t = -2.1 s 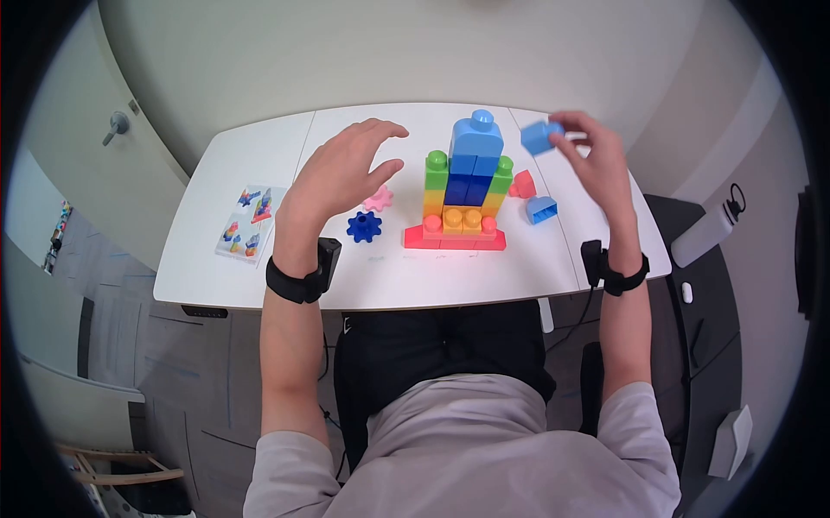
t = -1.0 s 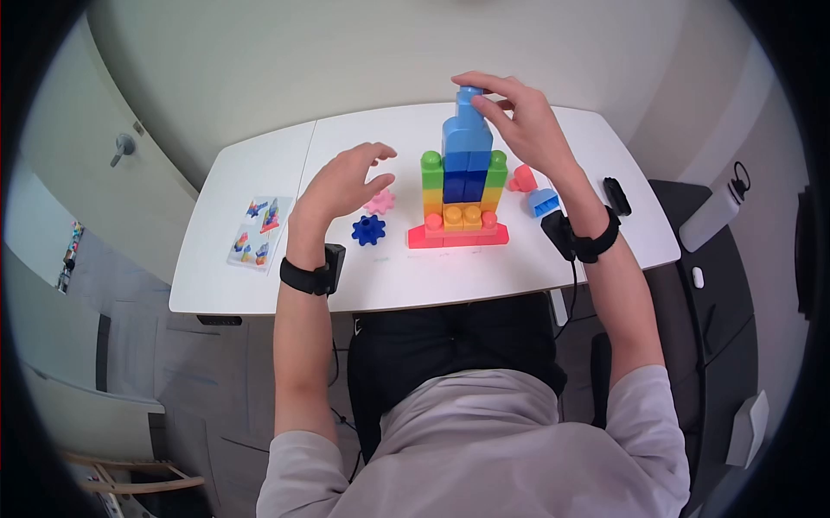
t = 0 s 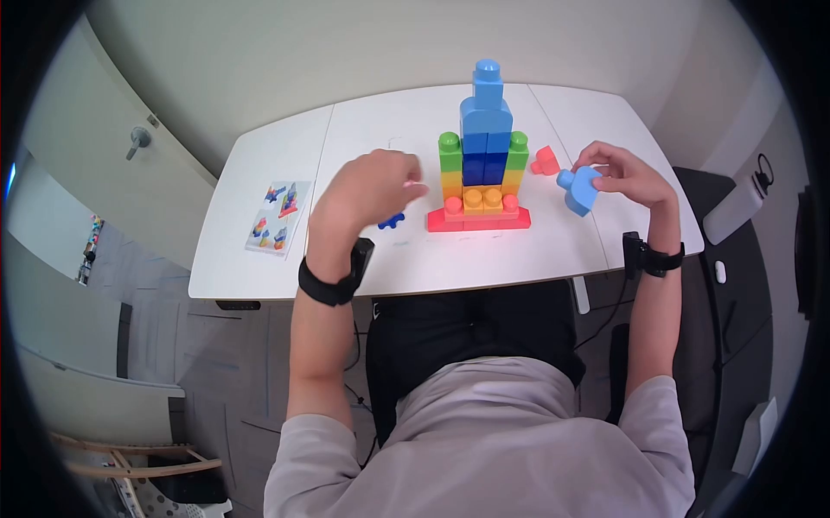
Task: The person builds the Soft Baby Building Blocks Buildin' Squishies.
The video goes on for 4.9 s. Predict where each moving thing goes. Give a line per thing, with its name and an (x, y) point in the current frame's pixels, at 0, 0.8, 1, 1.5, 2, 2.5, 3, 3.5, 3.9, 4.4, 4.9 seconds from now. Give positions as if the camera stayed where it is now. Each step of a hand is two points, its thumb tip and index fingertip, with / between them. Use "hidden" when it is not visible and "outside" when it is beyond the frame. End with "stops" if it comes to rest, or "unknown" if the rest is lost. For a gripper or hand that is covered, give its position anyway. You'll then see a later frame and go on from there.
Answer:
light blue rounded block with peg: (580, 189) (472, 197) (474, 194) (478, 193) (481, 181) (477, 176) (472, 171) stops
coral rounded block with peg: (545, 162) (545, 162) (545, 162) (546, 162) (561, 155) (531, 203) (503, 176) stops
dark blue gear: (390, 219) (390, 219) (390, 219) (390, 219) (390, 219) (390, 219) (390, 219) (390, 219) (390, 219) (392, 212) (424, 198)
left hand: (419, 185)/(414, 175) (466, 194)/(470, 170) (471, 189)/(461, 168) (470, 188)/(459, 176) (475, 174)/(470, 162) (514, 208)/(525, 175) (495, 187)/(491, 154) (395, 172)/(392, 156) (394, 184)/(392, 169) (389, 209)/(376, 196) (415, 204)/(404, 183)
right hand: (588, 183)/(580, 166) (549, 146)/(545, 142) (552, 149)/(551, 142) (546, 176)/(540, 165) (562, 151)/(560, 144) (527, 171)/(512, 176) (517, 180)/(513, 150) (517, 173)/(513, 151) (520, 176)/(516, 160) (525, 172)/(517, 156) (557, 119)/(559, 110)

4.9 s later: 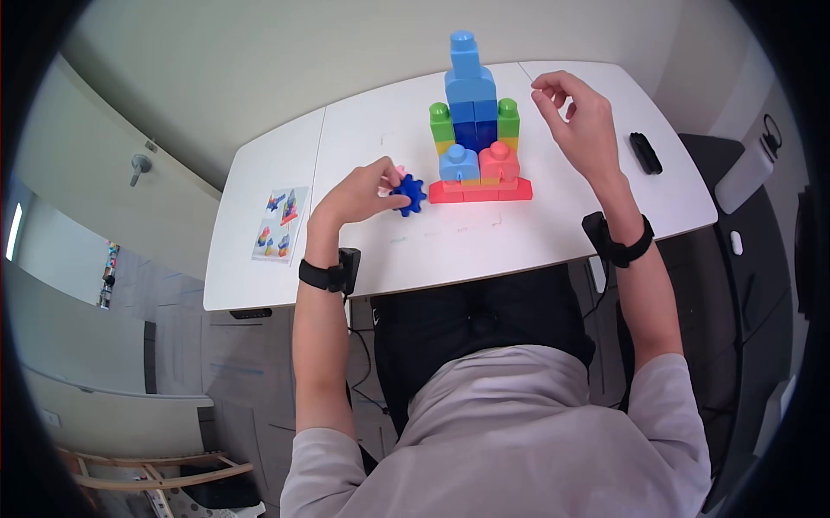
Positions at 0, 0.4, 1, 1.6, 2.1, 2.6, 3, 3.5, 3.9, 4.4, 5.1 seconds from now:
dark blue gear: (409, 194) (446, 180) (457, 188) (462, 175) stops
pink gear: (398, 172) (398, 172) (398, 172) (398, 172) (398, 172) (398, 172) (398, 172) (398, 172) (391, 170) (519, 163) (523, 171)
left hand: (406, 199)/(393, 179) (452, 190)/(445, 151) (446, 208)/(454, 180) (455, 191)/(449, 159) (457, 191)/(444, 166) (453, 192)/(446, 165) (456, 184)/(445, 157) (394, 175)/(391, 156) (379, 165)/(377, 158) (484, 176)/(497, 154) (459, 182)/(434, 103)
right hand: (537, 96)/(539, 85) (506, 129)/(523, 78) (495, 153)/(505, 105) (496, 152)/(501, 110) (496, 151)/(501, 114) (494, 150)/(501, 115) (496, 150)/(501, 114) (497, 154)/(506, 115) (527, 123)/(540, 90) (490, 184)/(491, 133) (517, 184)/(520, 156)

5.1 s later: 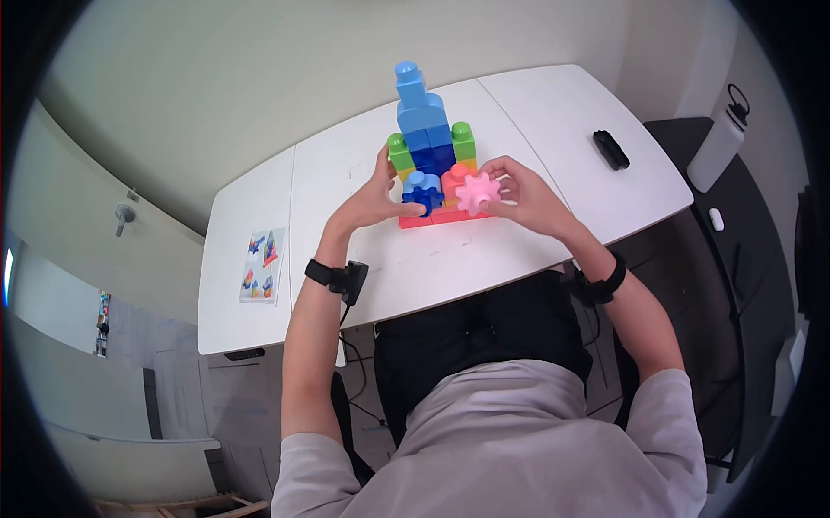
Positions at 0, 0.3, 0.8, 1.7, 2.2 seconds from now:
left hand: (425, 208)/(393, 133) (436, 204)/(416, 149) stops

